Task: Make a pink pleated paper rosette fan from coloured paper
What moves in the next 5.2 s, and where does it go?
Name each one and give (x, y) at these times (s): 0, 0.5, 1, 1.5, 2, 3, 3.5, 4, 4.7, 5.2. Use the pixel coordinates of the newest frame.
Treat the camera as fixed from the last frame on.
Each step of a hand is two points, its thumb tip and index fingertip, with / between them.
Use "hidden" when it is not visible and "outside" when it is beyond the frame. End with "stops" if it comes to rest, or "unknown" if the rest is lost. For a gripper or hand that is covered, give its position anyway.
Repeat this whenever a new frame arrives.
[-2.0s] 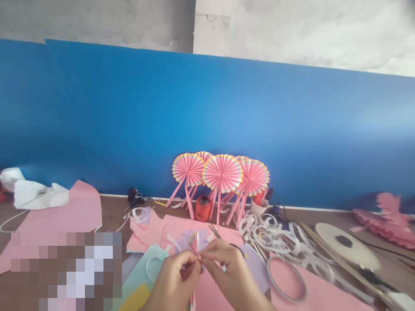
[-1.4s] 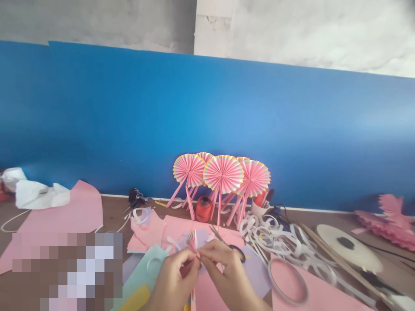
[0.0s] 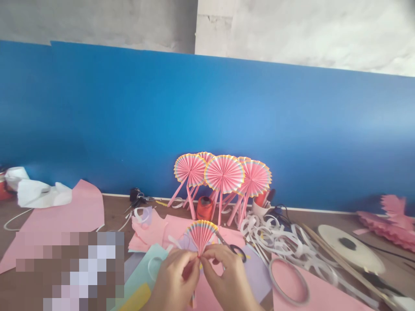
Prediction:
pink pleated paper rosette: (199, 251) (192, 238) (186, 233) (190, 239) (193, 251) (190, 261) (190, 244) (190, 240) stops
left hand: (196, 259)/(199, 268) (188, 244)/(189, 251) (188, 230)/(192, 227) (193, 236)/(192, 231) (196, 239)/(192, 247) (195, 250)/(191, 255) (189, 232)/(189, 234) (187, 229)/(189, 230) stops
right hand: (206, 259)/(201, 265) (243, 228)/(241, 233) (215, 248)/(210, 247) (213, 262)/(202, 253) (217, 246)/(211, 254) (219, 242)/(213, 244) (218, 249)/(214, 260) (216, 252)/(209, 259) (211, 252)/(205, 257) (212, 257)/(204, 254)

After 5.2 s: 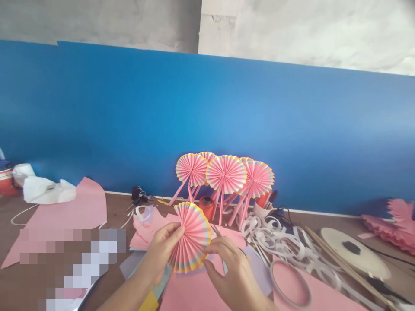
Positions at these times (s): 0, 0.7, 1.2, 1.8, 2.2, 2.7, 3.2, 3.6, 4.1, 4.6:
pink pleated paper rosette: (189, 237) (192, 241) (193, 246) (195, 251) (197, 253) (198, 255) (199, 257) (198, 257) (200, 258) (191, 242)
left hand: (187, 225)/(191, 227) (189, 230)/(191, 233) (194, 234)/(192, 239) (197, 239)/(196, 244) (199, 242)/(196, 246) (202, 246)/(198, 249) (202, 247)/(197, 251) (204, 247)/(198, 252) (205, 250)/(199, 254) (190, 231)/(189, 238)
right hand: (212, 257)/(205, 254) (220, 247)/(214, 252) (216, 247)/(211, 251) (215, 250)/(210, 258) (212, 252)/(209, 260) (209, 253)/(206, 263) (209, 256)/(204, 262) (209, 256)/(204, 264) (208, 258)/(204, 265) (219, 236)/(217, 226)

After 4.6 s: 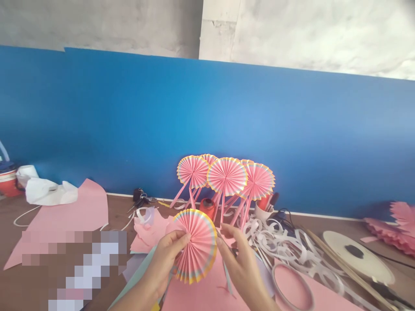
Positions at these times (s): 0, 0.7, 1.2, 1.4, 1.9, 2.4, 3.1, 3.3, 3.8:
pink pleated paper rosette: (193, 244) (201, 254) (204, 277) (200, 264) (206, 279) (212, 258) (208, 246) (204, 236) (210, 247)
left hand: (192, 233)/(191, 240) (191, 234)/(197, 230) (202, 249)/(199, 251) (190, 232)/(192, 236) (205, 253)/(204, 251) (195, 236)/(192, 244) (199, 239)/(197, 236) (194, 234)/(192, 231) (198, 248)/(196, 244)
right hand: (220, 239)/(218, 228) (215, 239)/(211, 245) (209, 250)/(209, 252) (218, 238)/(222, 250) (209, 254)/(207, 248) (226, 231)/(224, 236) (232, 223)/(219, 222) (219, 238)/(208, 236) (225, 237)/(222, 236)

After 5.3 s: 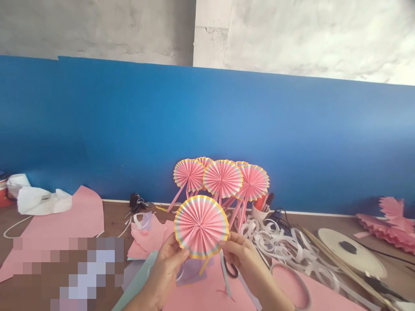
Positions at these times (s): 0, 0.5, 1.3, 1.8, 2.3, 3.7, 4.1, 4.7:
pink pleated paper rosette: (201, 226) (201, 232) (193, 226) (196, 231) (194, 250) (191, 246) (192, 245) (202, 261)
left hand: (191, 245)/(190, 233) (191, 240)/(196, 238) (184, 237)/(185, 229) (187, 239)/(189, 235) (195, 258)/(189, 240) (195, 271)/(200, 279) (193, 269)/(200, 278) (197, 270)/(202, 286)
right hand: (220, 242)/(222, 248) (219, 255)/(210, 241) (219, 242)/(217, 241) (223, 247)/(211, 246) (215, 254)/(208, 257) (210, 269)/(201, 271) (216, 272)/(203, 270) (216, 271)/(204, 271)

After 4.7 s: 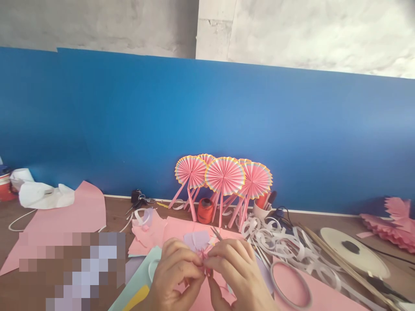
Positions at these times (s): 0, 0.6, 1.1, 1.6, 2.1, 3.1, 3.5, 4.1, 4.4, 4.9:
pink pleated paper rosette: (204, 258) (203, 254) (201, 255) (199, 252) (209, 243) (210, 247) (207, 263) (193, 237) (193, 237) (203, 252)
left hand: (198, 266)/(203, 282) (193, 263)/(201, 280) (195, 266)/(202, 272) (201, 275)/(207, 278) (192, 234)/(201, 247) (204, 261)/(194, 260) (203, 255)/(200, 247) (188, 234)/(190, 234) (187, 232)/(188, 231) (201, 248)/(197, 246)
right hand: (218, 268)/(206, 268) (223, 265)/(217, 272) (222, 265)/(213, 273) (220, 263)/(212, 268) (245, 244)/(234, 243) (220, 238)/(218, 243) (214, 248)/(211, 238) (209, 258)/(205, 262) (220, 247)/(222, 243) (215, 253)/(206, 247)

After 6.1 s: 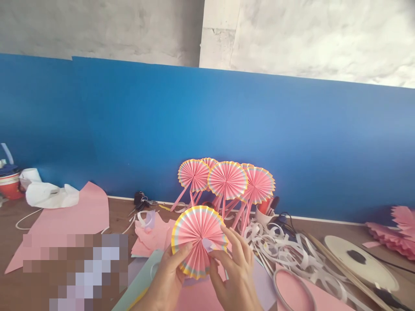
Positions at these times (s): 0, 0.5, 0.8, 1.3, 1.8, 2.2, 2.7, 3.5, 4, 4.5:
pink pleated paper rosette: (199, 241) (195, 247) (195, 247) (195, 247) (195, 242) (194, 239) (197, 247) (206, 249) (205, 292) (204, 297)
left hand: (191, 239)/(194, 235) (190, 236)/(187, 237) (189, 235)/(186, 232) (189, 234)/(186, 232) (188, 232)/(185, 235) (188, 235)/(187, 236) (194, 239)/(193, 237) (191, 244)/(181, 224) (191, 276)/(203, 279) (192, 277)/(199, 279)
right hand: (219, 257)/(210, 256) (223, 251)/(217, 257) (223, 248)/(219, 241) (224, 260)/(214, 236) (223, 253)/(212, 241) (225, 248)/(219, 237) (216, 252)/(212, 250) (224, 258)/(214, 256) (218, 275)/(207, 277) (216, 273)/(207, 278)

